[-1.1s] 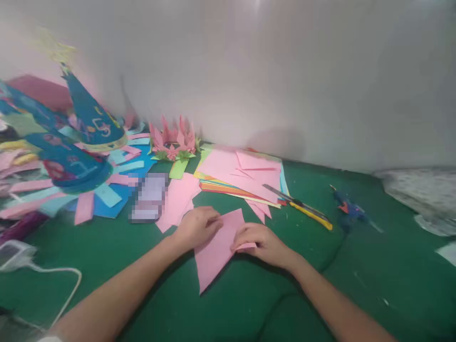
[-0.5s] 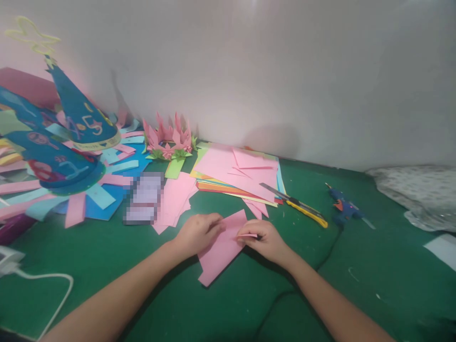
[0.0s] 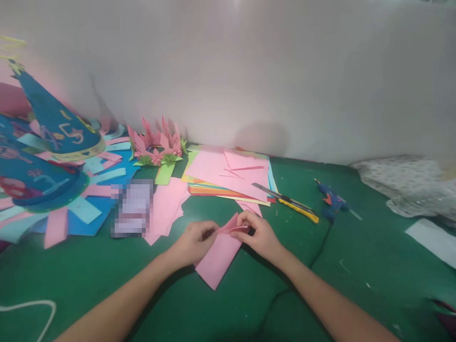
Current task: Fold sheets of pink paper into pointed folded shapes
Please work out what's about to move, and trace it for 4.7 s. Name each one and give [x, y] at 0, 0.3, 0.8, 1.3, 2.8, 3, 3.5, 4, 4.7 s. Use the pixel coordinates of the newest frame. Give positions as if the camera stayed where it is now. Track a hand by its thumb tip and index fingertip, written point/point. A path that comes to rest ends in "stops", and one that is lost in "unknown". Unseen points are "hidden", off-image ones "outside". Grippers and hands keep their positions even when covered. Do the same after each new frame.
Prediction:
pink square paper sheet: [221, 253] [224, 249] [230, 234] [231, 233] [224, 240] stops
left hand: [220, 232]/[218, 242] [225, 238]/[213, 246] [228, 231]/[224, 236] [223, 227]/[217, 224] [211, 227]/[217, 225] [211, 228]/[217, 225] [211, 229]/[216, 228] [211, 230]/[216, 232] [210, 228]/[215, 235]
right hand: [231, 233]/[239, 229] [233, 232]/[238, 214] [228, 233]/[230, 213] [228, 231]/[232, 209] [228, 235]/[218, 222] [225, 236]/[214, 220] [225, 237]/[213, 223] [225, 238]/[212, 224] [225, 238]/[214, 227]

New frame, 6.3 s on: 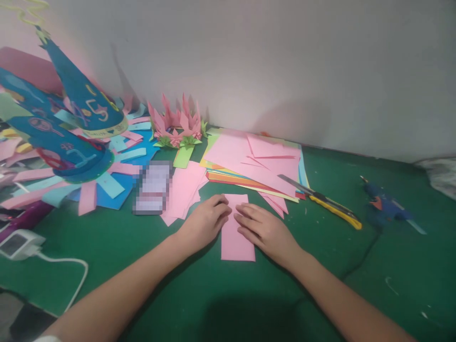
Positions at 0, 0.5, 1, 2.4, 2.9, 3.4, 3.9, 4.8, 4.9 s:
pink square paper sheet: [237, 228] [238, 228] [237, 228] [236, 228] [230, 225] [230, 223] [228, 224] [228, 232] [228, 231]
left hand: [226, 214]/[232, 214] [237, 242]/[237, 210] [235, 250]/[236, 216] [240, 246]/[245, 220] [233, 225]/[241, 216] [239, 231]/[240, 209] [234, 221]/[237, 213] [223, 209]/[227, 191] [223, 209]/[227, 192]
right hand: [240, 227]/[232, 218] [241, 230]/[232, 220] [241, 229]/[243, 226] [245, 236]/[244, 218] [243, 257]/[241, 230] [240, 235]/[237, 207] [253, 226]/[239, 213] [247, 244]/[237, 249] [247, 245]/[236, 250]

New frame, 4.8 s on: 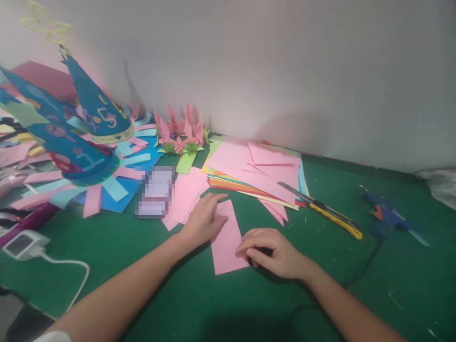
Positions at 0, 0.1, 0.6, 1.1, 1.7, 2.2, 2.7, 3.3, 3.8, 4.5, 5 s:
pink square paper sheet: [228, 237] [228, 237] [221, 238] [228, 234] [237, 239] [241, 238] [242, 235] [243, 236] [242, 236] [239, 234] [226, 224]
left hand: [223, 215]/[228, 197] [224, 215]/[227, 198] [224, 205]/[221, 204] [223, 202]/[217, 204] [235, 216]/[239, 220] [240, 224]/[235, 210] [241, 221]/[232, 213] [241, 220]/[232, 219] [241, 221]/[232, 221] [234, 218]/[227, 219] [216, 211]/[226, 217]
right hand: [246, 250]/[236, 255] [247, 251]/[236, 256] [256, 225]/[246, 217] [244, 239]/[230, 237] [247, 233]/[254, 241] [251, 227]/[254, 215] [249, 222]/[251, 227] [249, 222]/[256, 231] [249, 223]/[258, 232] [250, 218]/[249, 227] [246, 227]/[237, 216]

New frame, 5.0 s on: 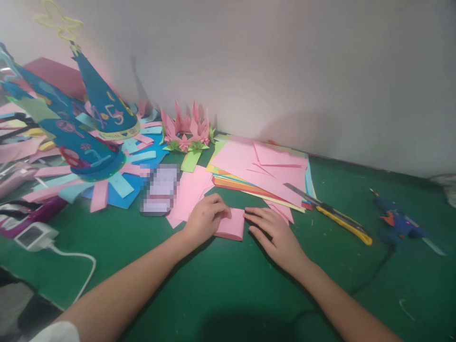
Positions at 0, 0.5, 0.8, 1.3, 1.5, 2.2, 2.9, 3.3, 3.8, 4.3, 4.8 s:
pink square paper sheet: [230, 224] [227, 226] [225, 227] [226, 227] [226, 227] [238, 222] [258, 221] [254, 221] [254, 230] [255, 232] [247, 237]
left hand: [221, 210]/[230, 217] [222, 211]/[231, 218] [219, 212]/[232, 220] [221, 212]/[232, 220] [221, 213]/[232, 221] [235, 207]/[235, 205] [240, 233]/[244, 217] [240, 221]/[245, 223] [254, 234]/[249, 215] [230, 218]/[227, 186] [246, 241]/[250, 231]
right hand: [251, 227]/[242, 217] [247, 238]/[235, 230] [247, 238]/[235, 229] [242, 262]/[227, 258] [245, 249]/[229, 241] [245, 237]/[243, 214] [271, 213]/[267, 219] [267, 215]/[276, 222] [264, 229]/[252, 217] [270, 209]/[269, 199] [259, 219]/[253, 212]

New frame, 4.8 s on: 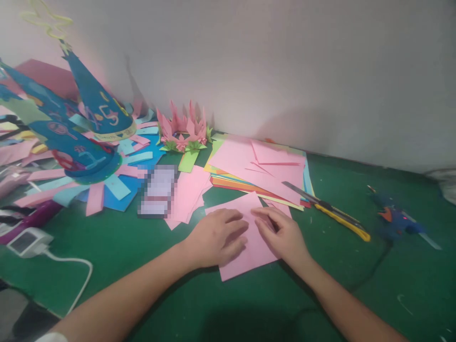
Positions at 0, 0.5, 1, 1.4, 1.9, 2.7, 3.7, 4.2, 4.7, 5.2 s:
pink square paper sheet: [246, 237] [241, 236] [237, 241] stops
left hand: [245, 241]/[249, 230] [242, 254]/[243, 235] [239, 238]/[235, 223] [238, 249]/[237, 217] [238, 249]/[241, 216] [238, 247]/[240, 213] [238, 230]/[238, 220] [236, 228]/[235, 221] [239, 230]/[238, 223] [235, 228]/[239, 220]
right hand: [258, 219]/[252, 211] [258, 217]/[253, 209] [256, 219]/[249, 217] [247, 233]/[235, 229] [246, 236]/[235, 232] [246, 236]/[235, 231] [247, 235]/[235, 231] [246, 235]/[236, 231] [249, 233]/[237, 231] [250, 230]/[236, 224]

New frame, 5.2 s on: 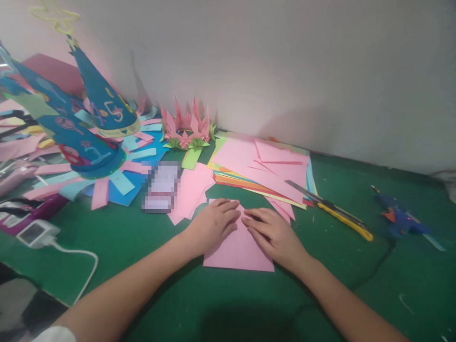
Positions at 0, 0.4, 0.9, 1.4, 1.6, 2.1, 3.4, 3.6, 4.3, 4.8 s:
pink square paper sheet: [239, 237] [239, 238] [239, 237] [238, 236] [239, 236] [238, 239] [234, 231] stops
left hand: [238, 225]/[242, 218] [239, 222]/[240, 218] [239, 222]/[239, 219] [237, 222]/[239, 218] [236, 221]/[238, 217] [237, 223]/[239, 218] [232, 210]/[224, 186] [233, 213]/[226, 187] [226, 202]/[216, 177] [223, 209]/[234, 211]
right hand: [252, 227]/[239, 221] [251, 226]/[241, 221] [257, 228]/[265, 241] [251, 225]/[247, 226] [248, 225]/[239, 212] [255, 224]/[251, 223] [251, 230]/[239, 223] stops

